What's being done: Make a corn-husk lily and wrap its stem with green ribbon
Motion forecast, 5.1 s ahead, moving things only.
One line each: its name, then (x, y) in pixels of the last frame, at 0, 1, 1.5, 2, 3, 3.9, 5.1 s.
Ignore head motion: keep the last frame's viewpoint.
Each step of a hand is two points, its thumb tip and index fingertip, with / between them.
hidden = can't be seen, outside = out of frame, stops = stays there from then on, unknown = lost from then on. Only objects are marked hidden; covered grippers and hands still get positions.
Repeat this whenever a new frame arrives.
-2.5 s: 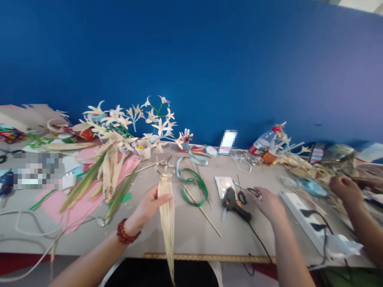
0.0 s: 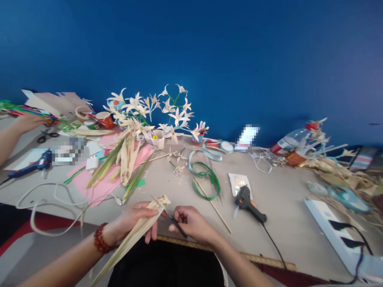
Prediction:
wide pale corn husk: (133, 238) (119, 243) (150, 188) (131, 202) (194, 177) (187, 183) (146, 184)
black-handled scissors: (171, 219) (171, 217) (283, 209) (274, 199) stops
left hand: (160, 209)/(164, 217) (134, 225)/(141, 231) (154, 191)/(156, 190) (139, 206)/(133, 212) (185, 182)/(184, 183) (191, 190)/(193, 188) (150, 191)/(145, 194)
right hand: (167, 233)/(180, 225) (166, 232)/(178, 226) (282, 213)/(288, 219) (279, 198)/(284, 201) (207, 190)/(210, 190) (193, 193)/(195, 197) unknown

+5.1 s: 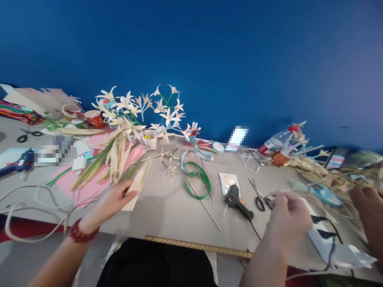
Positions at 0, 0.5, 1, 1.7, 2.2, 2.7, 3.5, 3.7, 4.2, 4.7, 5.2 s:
wide pale corn husk: (137, 184) (142, 175) stops
thin corn husk strip: hidden (200, 186) (194, 194) (197, 194) (197, 200) (202, 201) (204, 195) (204, 190) (201, 196) (192, 184) (191, 182)
wooden stick: (203, 204) (203, 204) (203, 204) (203, 204) (203, 204) (203, 204) (203, 204) (203, 204) (203, 204) (202, 203) (220, 208)
left hand: (141, 191)/(136, 194) (189, 199)/(186, 199) (186, 195)/(184, 202) (184, 197)/(183, 203) (177, 196)/(177, 200) (185, 200)/(189, 199) (187, 199)/(186, 204) (185, 198)/(185, 206) (183, 200)/(179, 208) (178, 190)/(177, 197) (177, 189)/(175, 196)

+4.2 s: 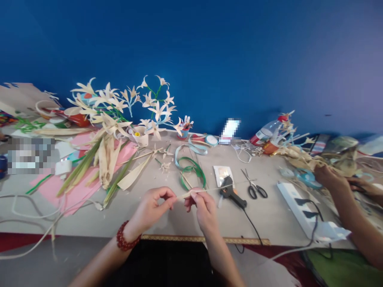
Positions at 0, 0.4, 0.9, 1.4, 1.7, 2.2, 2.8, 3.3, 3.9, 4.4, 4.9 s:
thin corn husk strip: (195, 191) (186, 181) (185, 178) (194, 183) (194, 190) (181, 186) (194, 189) (187, 187) (179, 189) (179, 200) (188, 198)
wooden stick: (187, 183) (197, 197) (214, 201) (181, 182) (171, 183) (174, 188) (173, 188) (174, 188) (168, 191) (181, 190) (188, 187)
left hand: (177, 197)/(174, 206) (172, 188)/(171, 195) (171, 186)/(169, 194) (177, 189)/(175, 197) (175, 194)/(175, 201) (172, 199)/(169, 206) (172, 196)/(172, 201) (167, 196)/(166, 203) (169, 199)/(169, 206) (169, 201)/(167, 209) (166, 199)/(165, 207)
right hand: (193, 191)/(187, 202) (204, 201)/(203, 203) (226, 207)/(224, 212) (189, 198)/(186, 200) (179, 196)/(179, 210) (180, 197)/(182, 213) (178, 200)/(176, 210) (183, 199)/(185, 218) (174, 198)/(178, 217) (185, 198)/(188, 219) (192, 196)/(192, 214)

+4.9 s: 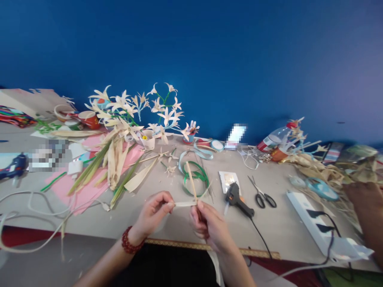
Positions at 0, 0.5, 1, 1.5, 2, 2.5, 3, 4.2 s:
thin corn husk strip: (193, 203) (197, 191) (197, 196) (194, 203) (198, 195) (196, 188) (194, 188) (188, 195)
wooden stick: (194, 191) (181, 189) (179, 189) (176, 188) (182, 185) (177, 187) (177, 190) (174, 194)
left hand: (172, 203)/(169, 211) (180, 204)/(186, 194) (179, 200)/(181, 208) (179, 202)/(181, 204) (183, 198)/(182, 203) (179, 198)/(180, 206) (180, 201)/(181, 209) (176, 203)/(176, 210)
right hand: (198, 201)/(197, 220) (190, 201)/(188, 216) (187, 201)/(184, 216) (186, 205)/(186, 219) (189, 200)/(188, 212) (184, 197)/(186, 216) (185, 199)/(185, 216) (181, 205)/(181, 222)

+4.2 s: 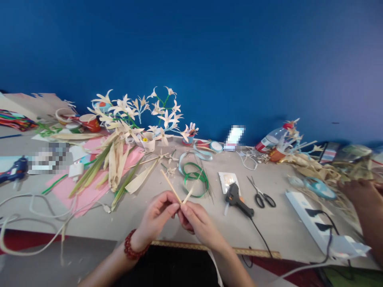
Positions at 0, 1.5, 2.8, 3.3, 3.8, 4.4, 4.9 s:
thin corn husk strip: (189, 195) (181, 207) (191, 202) (196, 192) (195, 193) (186, 191) (184, 200)
wooden stick: (175, 194) (180, 194) (199, 187) (189, 187) (178, 188) (174, 191) (190, 190)
left hand: (177, 203)/(177, 210) (174, 206)/(173, 211) (174, 203)/(174, 210) (176, 200)/(177, 205) (176, 201)/(179, 206) (175, 202)/(175, 206) (169, 197)/(170, 202)
right hand: (182, 205)/(182, 222) (186, 204)/(191, 224) (203, 194)/(203, 217) (190, 195)/(189, 211) (183, 201)/(185, 216) (181, 201)/(185, 221) (196, 198)/(200, 221)

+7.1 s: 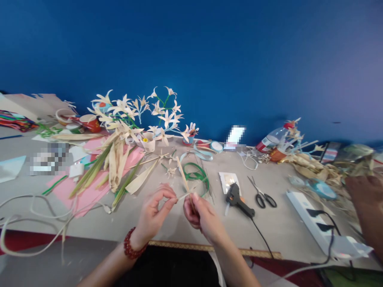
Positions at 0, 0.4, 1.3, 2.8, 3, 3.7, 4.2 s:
thin corn husk strip: (188, 194) (188, 185) (189, 196) (180, 205) (181, 206) (186, 200) (184, 175)
wooden stick: (186, 185) (178, 189) (185, 186) (178, 194) (182, 193) (198, 188) (181, 203)
left hand: (174, 199)/(176, 203) (177, 200)/(177, 207) (172, 202)/(174, 206) (172, 204)/(173, 208) (170, 204)/(171, 207) (167, 195)/(167, 200) (169, 192)/(168, 191)
right hand: (192, 192)/(191, 214) (185, 198)/(189, 219) (189, 195)/(192, 216) (185, 203)/(190, 223) (188, 203)/(194, 224) (203, 199)/(209, 223) (190, 211)/(186, 216)

